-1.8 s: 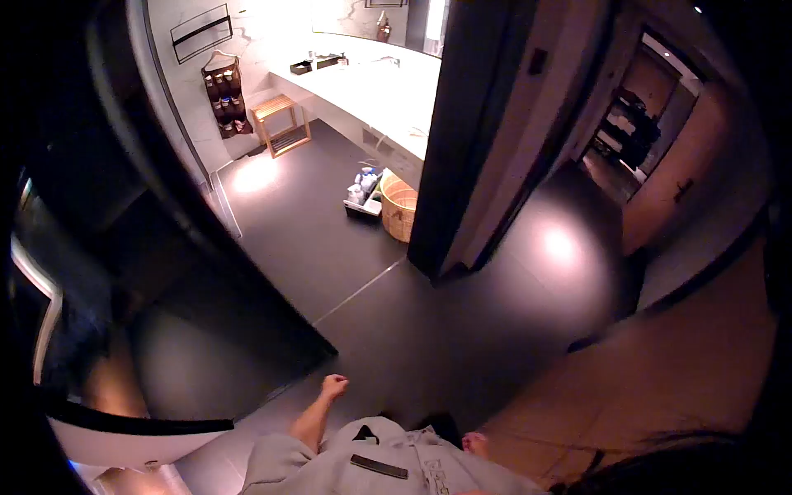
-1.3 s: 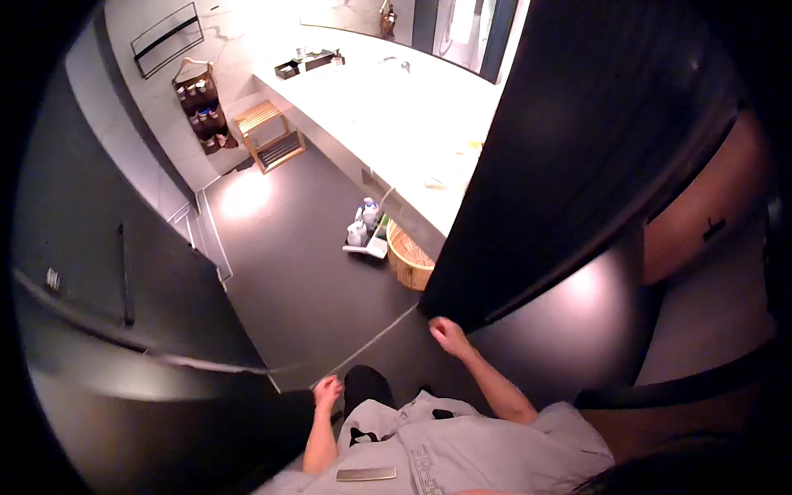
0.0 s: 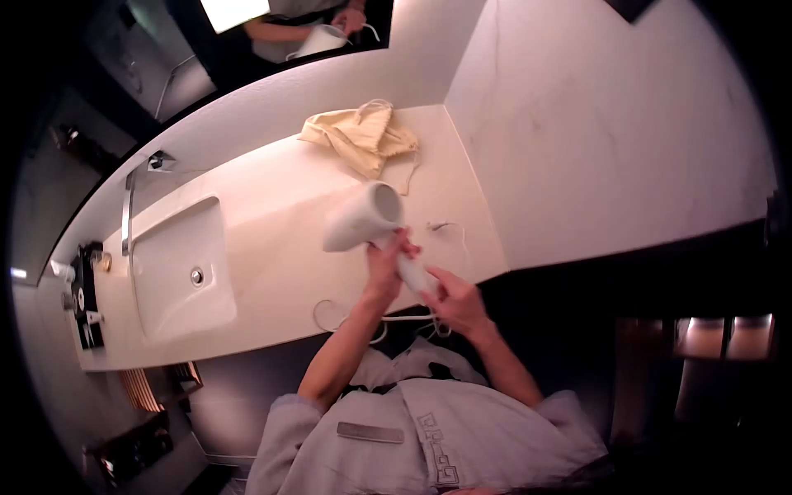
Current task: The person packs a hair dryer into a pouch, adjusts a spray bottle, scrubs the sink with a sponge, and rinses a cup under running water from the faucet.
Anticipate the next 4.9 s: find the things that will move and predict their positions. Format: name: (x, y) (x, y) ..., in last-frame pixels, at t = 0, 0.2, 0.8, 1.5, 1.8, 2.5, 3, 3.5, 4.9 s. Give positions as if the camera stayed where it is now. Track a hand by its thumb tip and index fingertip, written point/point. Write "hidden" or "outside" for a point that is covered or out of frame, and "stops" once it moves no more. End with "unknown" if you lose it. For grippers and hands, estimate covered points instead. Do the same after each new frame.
white hair dryer: (377, 229) (236, 238) (197, 172) (331, 237) (332, 237) (295, 243) stops
left hand: (402, 231)/(405, 230) (248, 218)/(253, 236) (197, 146)/(200, 174) (349, 211)/(347, 221) (362, 232)/(356, 233) (411, 311)/(414, 324) (413, 325)/(423, 278) (389, 265)/(397, 268) (396, 299)/(393, 300)
right hand: (426, 290)/(433, 270) (540, 365)/(544, 363) (496, 362)/(496, 370) (434, 329)/(435, 336) (444, 333)/(453, 333) (555, 19)/outside (400, 292)/(413, 298) (420, 313)/(429, 299) (368, 285)/(381, 283)

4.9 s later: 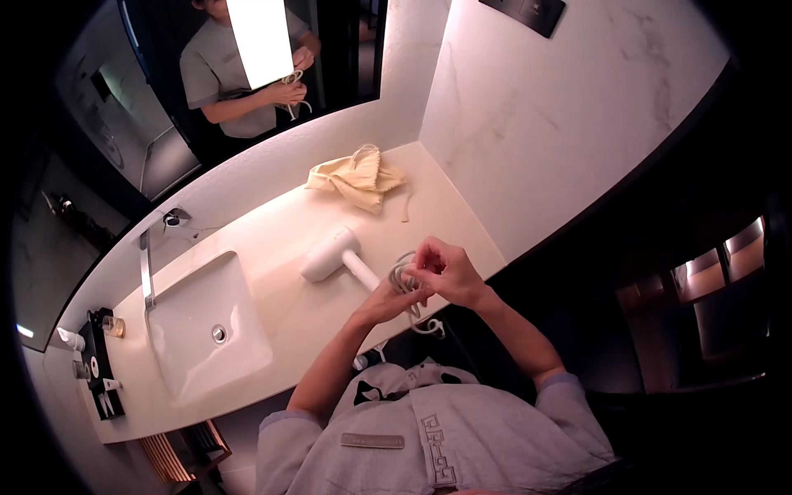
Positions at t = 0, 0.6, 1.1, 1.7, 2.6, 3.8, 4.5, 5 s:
left hand: (431, 286)/(427, 292) (410, 279)/(409, 290) (394, 246)/(385, 259) (419, 303)/(418, 289) (437, 334)/(444, 311) (436, 336)/(437, 311) (417, 314)/(405, 297) (391, 274)/(397, 271)
right hand: (410, 274)/(420, 269) (397, 219)/(403, 248) (429, 311)/(433, 312) (431, 283)/(434, 296) (440, 292)/(445, 290) (439, 253)/(443, 253) (408, 276)/(410, 284) (401, 272)/(393, 272)

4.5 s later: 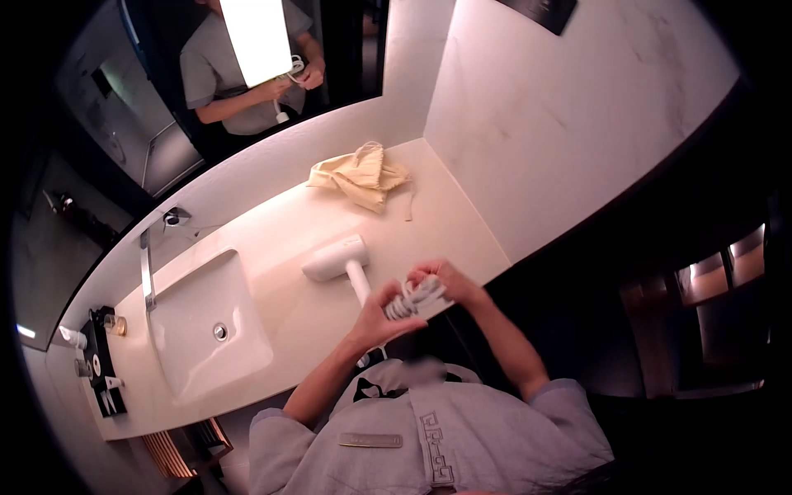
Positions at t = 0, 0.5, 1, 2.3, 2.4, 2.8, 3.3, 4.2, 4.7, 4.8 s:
white hair dryer: (343, 260) (343, 260) (343, 260) (333, 273) (351, 267) (456, 255) (490, 256) (415, 323) hidden hidden
cream drawstring pouch: (359, 176) (359, 176) (359, 176) (359, 176) (359, 176) (360, 173) (386, 218) (378, 266) (371, 257) (371, 257)
left hand: (419, 319)/(407, 301) (393, 277)/(399, 274) (385, 276)/(386, 280) (315, 303)/(307, 294) (339, 297)/(324, 283) (386, 181)/(375, 172) (401, 178)/(404, 170) (412, 305)/(419, 298) (373, 294)/(372, 286) (363, 289)/(360, 279)
right hand: (410, 279)/(412, 287) (403, 277)/(395, 276) (391, 267)/(388, 250) (335, 306)/(338, 310) (347, 301)/(348, 302) (449, 292)/(441, 285) (480, 297)/(469, 283) (398, 327)/(395, 315) (397, 335)/(385, 326) (411, 281)/(401, 274)

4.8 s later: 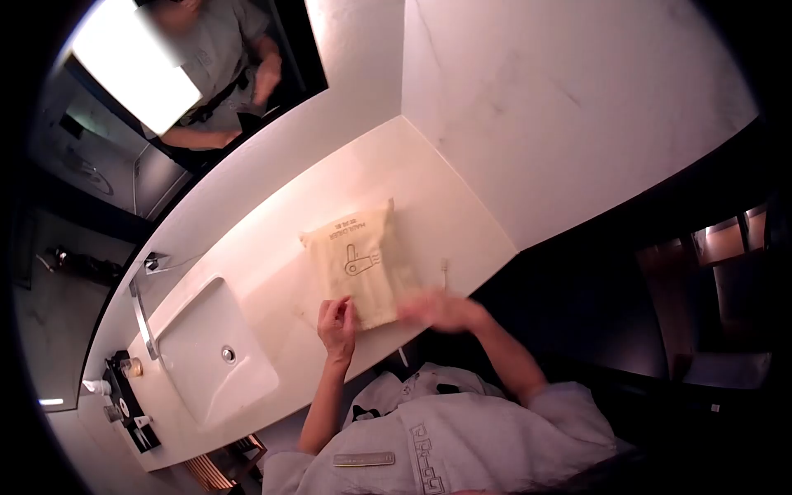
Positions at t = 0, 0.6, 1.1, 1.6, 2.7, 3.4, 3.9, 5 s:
cream drawstring pouch: (359, 266) (359, 271) (333, 267) (335, 287) (351, 411) (388, 152) (393, 122) (393, 122)
left hand: (352, 307)/(348, 298) (353, 338)/(322, 314) (274, 306)/(275, 324) (275, 318)/(282, 336) (334, 330)/(403, 362) (396, 95)/(379, 95) (376, 152)/(350, 142) unknown
right hand: (401, 301)/(389, 291) (489, 317)/(507, 301) (521, 236)/(533, 256) (377, 340)/(373, 313) unknown

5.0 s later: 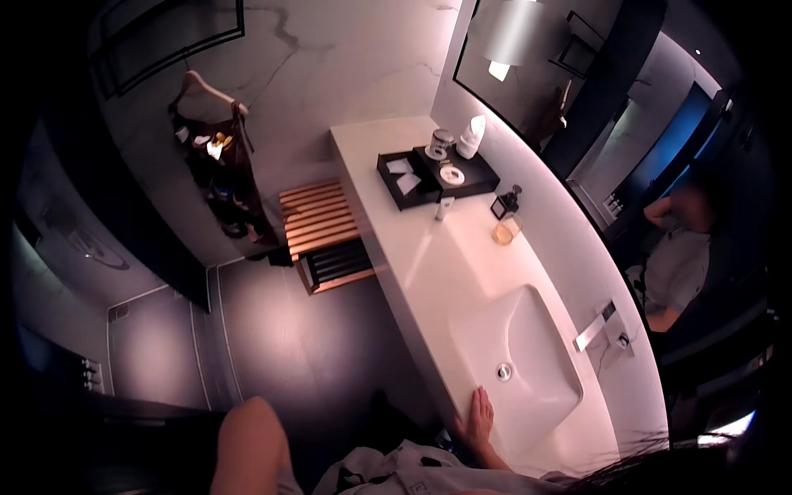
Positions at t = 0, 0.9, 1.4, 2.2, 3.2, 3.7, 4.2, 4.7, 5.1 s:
white spray bottle with blue nozzle: hidden (499, 494) (499, 494) (499, 494) (538, 413) (559, 385) (561, 371) (505, 274) (499, 282)
glass cup with amber liquid: (505, 230) (505, 230) (505, 230) (505, 230) (505, 230) (505, 230) (498, 245) stops
left hand: (252, 471)/(198, 416) (481, 431)/(514, 415) (469, 433)/(500, 422) (456, 420)/(496, 403) (477, 422)/(497, 412) (500, 229)/(509, 219) (491, 254)/(492, 247) (452, 210)/(456, 203) (458, 195)/(462, 190)
right hand: (456, 419)/(480, 393) (418, 423)/(430, 415) (425, 473)/(430, 471) (401, 476)/(412, 481) (558, 385)/(559, 383) (585, 362)/(582, 366) (566, 351)/(570, 352) (500, 255)/(504, 261) (498, 259)/(499, 267)

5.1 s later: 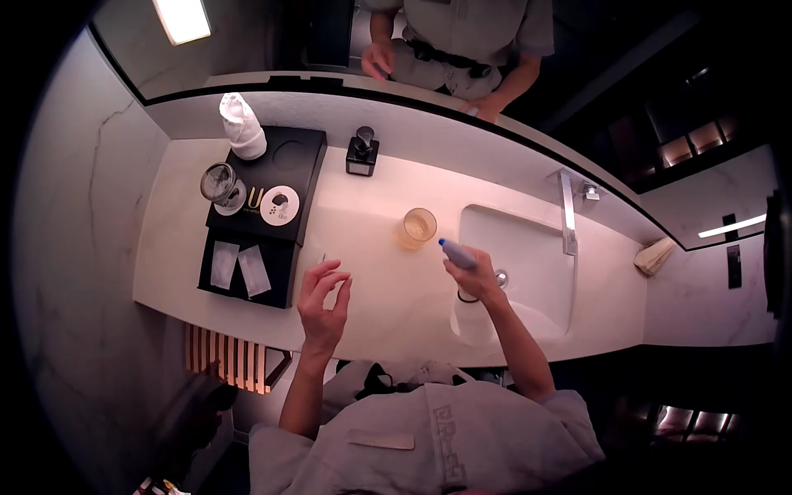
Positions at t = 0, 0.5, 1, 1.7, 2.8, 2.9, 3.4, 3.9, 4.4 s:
white spray bottle with blue nozzle: (467, 282) (522, 324) (548, 351) (565, 324) outside outside hidden hidden hidden
left hand: (346, 282)/(346, 275) (389, 293)/(357, 267) (481, 296)/(499, 275) (369, 393)/(374, 395) outside outside outside outside outside
right hand: (444, 264)/(451, 266) (514, 303)/(519, 303) (561, 326)/(564, 327) (556, 308)/(561, 304) outside outside unknown

